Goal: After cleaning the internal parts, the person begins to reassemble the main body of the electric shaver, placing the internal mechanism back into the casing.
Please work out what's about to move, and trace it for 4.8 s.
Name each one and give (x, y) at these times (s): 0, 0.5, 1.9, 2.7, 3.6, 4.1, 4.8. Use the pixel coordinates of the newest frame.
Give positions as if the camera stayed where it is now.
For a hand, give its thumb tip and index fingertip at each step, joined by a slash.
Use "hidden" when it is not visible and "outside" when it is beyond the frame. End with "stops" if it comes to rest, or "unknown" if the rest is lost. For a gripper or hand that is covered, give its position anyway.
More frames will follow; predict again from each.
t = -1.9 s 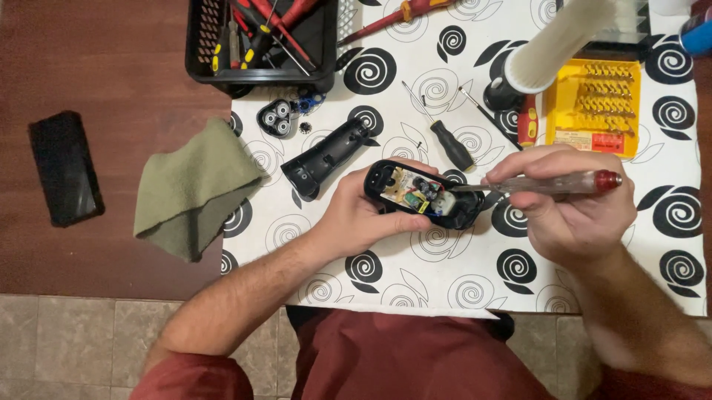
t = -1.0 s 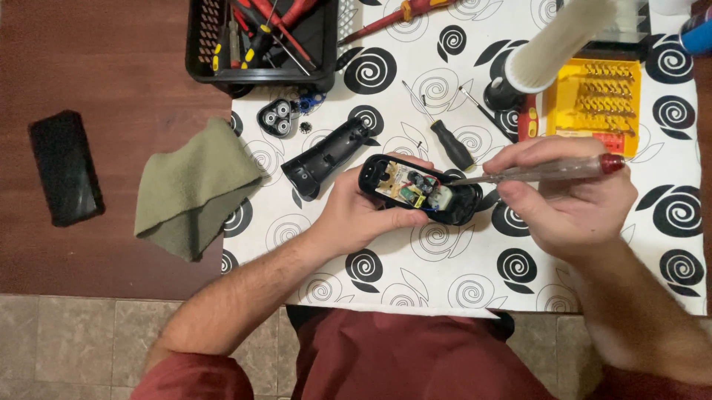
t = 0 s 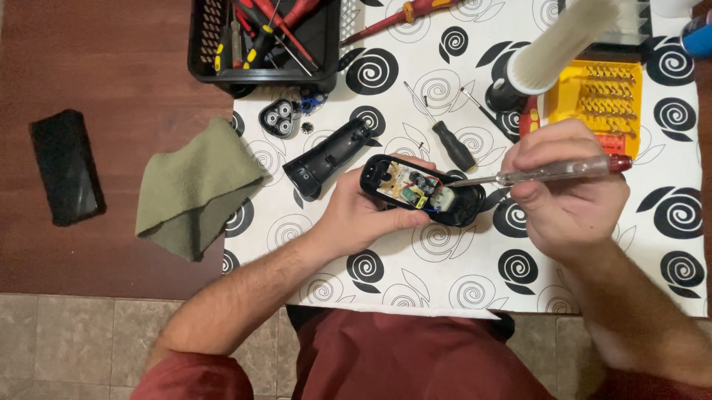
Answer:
black electric shaver body with exposed circuit board: (422, 190) (419, 186) (390, 144) (428, 202) (417, 179) stops
clear-handled tester screwdriver with red cap: (543, 173) (576, 152) (540, 128) (559, 146) (566, 170) (533, 183) (510, 203)
left hand: (427, 220)/(429, 172) (425, 213)/(425, 167) (391, 166)/(391, 125) (430, 229)/(452, 166) (422, 204)/(426, 164) (424, 204)/(420, 155) (425, 202)/(423, 156)
right hand: (517, 183)/(523, 160) (571, 155)/(594, 135) (530, 121)/(551, 115) (506, 146)/(519, 131) (513, 178)/(557, 156) (482, 191)/(519, 169) (456, 197)/(478, 189)

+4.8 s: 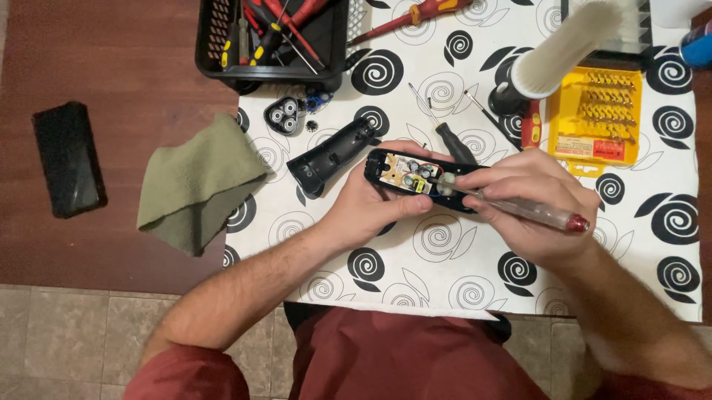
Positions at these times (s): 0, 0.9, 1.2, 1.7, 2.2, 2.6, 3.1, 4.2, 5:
black electric shaver body with exposed circuit board: (427, 180) (436, 185) (436, 184) (435, 183) (436, 181) (435, 177) (434, 175) (404, 142) (389, 165)
clear-handled tester screwdriver with red cap: (516, 206) (505, 220) (512, 218) (506, 213) (496, 215) (518, 219) (510, 219) (616, 169) (626, 119)
left hand: (431, 203)/(430, 157) (439, 211)/(434, 162) (440, 211)/(436, 163) (438, 208)/(432, 156) (437, 209)/(432, 155) (436, 203)/(428, 150) (437, 204)/(429, 150) (413, 170)/(394, 119) (361, 169)/(398, 146)
right hand: (462, 198)/(485, 191) (456, 210)/(468, 193) (459, 210)/(469, 191) (458, 195)/(462, 186) (455, 197)/(453, 193) (465, 199)/(467, 196) (464, 198)/(466, 197) (618, 168)/(566, 150) outside/(647, 89)

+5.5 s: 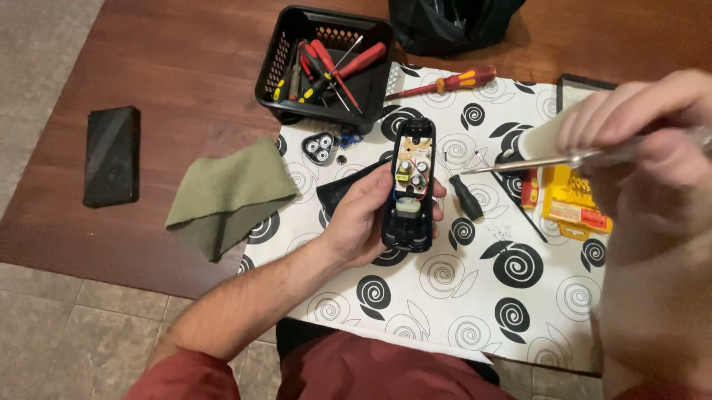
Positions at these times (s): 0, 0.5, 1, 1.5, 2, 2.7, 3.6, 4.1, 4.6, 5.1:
black electric shaver body with exposed circuit board: (412, 186) (405, 188) (406, 186) (407, 187) (412, 189) (424, 198) (422, 192) (424, 193) (422, 191) (413, 178)
clear-handled tester screwdriver with red cap: (595, 157) (524, 169) (533, 164) (533, 159) (596, 153) (485, 209) (482, 217) (477, 212) (525, 209) (503, 188)
left hand: (390, 175)/(423, 176) (385, 169)/(427, 186) (385, 168)/(427, 182) (386, 168)/(428, 183) (393, 174)/(424, 180) (406, 187)/(432, 175) (404, 185)/(425, 169) (405, 186)/(425, 163) (408, 195)/(423, 167) (400, 191)/(393, 158)
right hand: (659, 140)/(611, 133) (521, 166)/(514, 155) (534, 160)/(523, 151) (532, 154)/(522, 146) (582, 132)/(564, 166) (462, 190)/(444, 180) (458, 212)/(439, 192) (446, 193)/(444, 187) (472, 197)/(479, 185) (466, 248)/(464, 167)

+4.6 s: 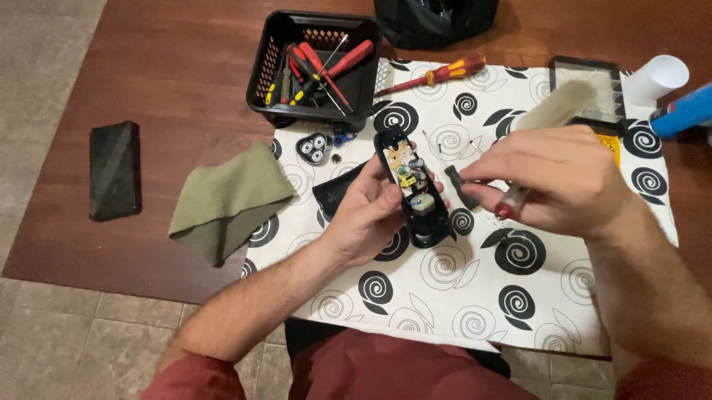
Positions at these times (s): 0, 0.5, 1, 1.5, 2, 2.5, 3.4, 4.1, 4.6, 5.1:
black electric shaver body with exposed circuit board: (413, 187) (402, 174) (408, 184) (398, 167) (404, 172) (398, 181) (394, 172) (394, 174) (394, 175) (437, 209)
clear-handled tester screwdriver with red cap: (515, 198) (493, 178) (510, 194) (507, 179) (499, 162) (493, 174) (479, 191) (484, 200) (490, 206) (527, 195)
left hand: (398, 192)/(414, 162) (389, 188)/(381, 156) (384, 185)/(389, 158) (373, 174)/(380, 145) (397, 200)/(372, 153) (411, 207)/(402, 159) (404, 204)/(374, 160) (404, 208)/(376, 164) (404, 207)/(375, 165) (421, 262)/(419, 195)
right hand: (461, 189)/(467, 177) (460, 241)/(453, 160) (463, 216)/(457, 176) (453, 193)/(469, 171) (452, 208)/(453, 139) (451, 191)/(450, 152) (451, 187)/(447, 167) (451, 180)/(447, 164) (453, 182)/(451, 166) (469, 228)/(469, 157)

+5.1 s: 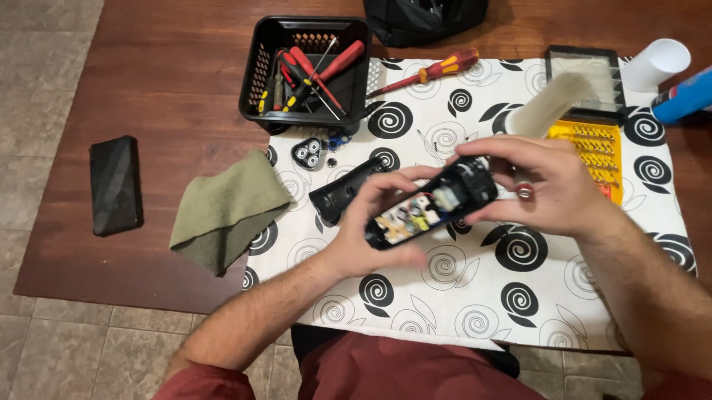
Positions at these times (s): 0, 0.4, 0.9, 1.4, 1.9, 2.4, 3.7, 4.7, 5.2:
black electric shaver body with exposed circuit board: (432, 204) (439, 229) (411, 217) (409, 217) stops
clear-handled tester screwdriver with red cap: (523, 187) (499, 198) (472, 210) (475, 219) (486, 215) stops
left hand: (416, 258)/(413, 191) (422, 194)/(456, 185) (400, 201)/(429, 171) (401, 204)/(425, 174) (401, 210)/(425, 177) (399, 207)/(422, 174) (397, 200)/(423, 172) (399, 195)/(419, 171) (401, 201)/(424, 173)
right hand: (466, 222)/(463, 150) (459, 231)/(439, 181) (436, 230)/(441, 195) (439, 232)/(445, 200) (447, 221)/(456, 195) stops

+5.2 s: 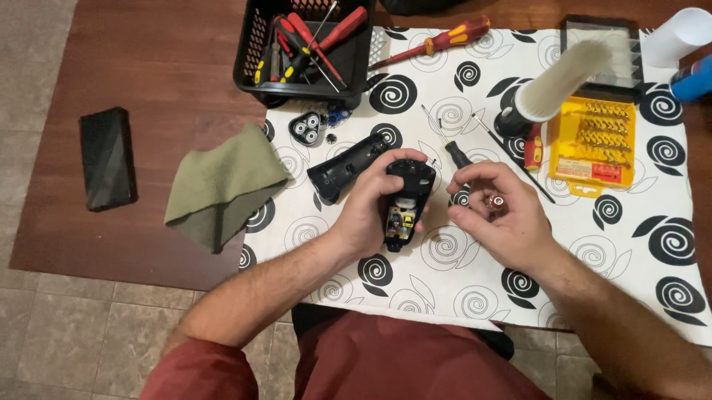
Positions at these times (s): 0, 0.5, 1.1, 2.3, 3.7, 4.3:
black electric shaver body with exposed circuit board: (406, 204) (414, 208) (414, 206) (416, 206) (444, 180) (448, 176)
clear-handled tester screwdriver with red cap: (493, 203) (472, 225) (478, 222) (481, 226) (519, 227) (525, 223)
left hand: (402, 186)/(427, 156) (397, 178)/(433, 157) (397, 177)/(432, 156) (403, 180)/(434, 157) (392, 181)/(407, 126) (399, 190)/(399, 127)
right hand: (452, 208)/(461, 181) (444, 201)/(435, 182) (446, 199)/(441, 182) (450, 199)/(442, 185) (468, 219)/(498, 192) (477, 211)/(512, 183)

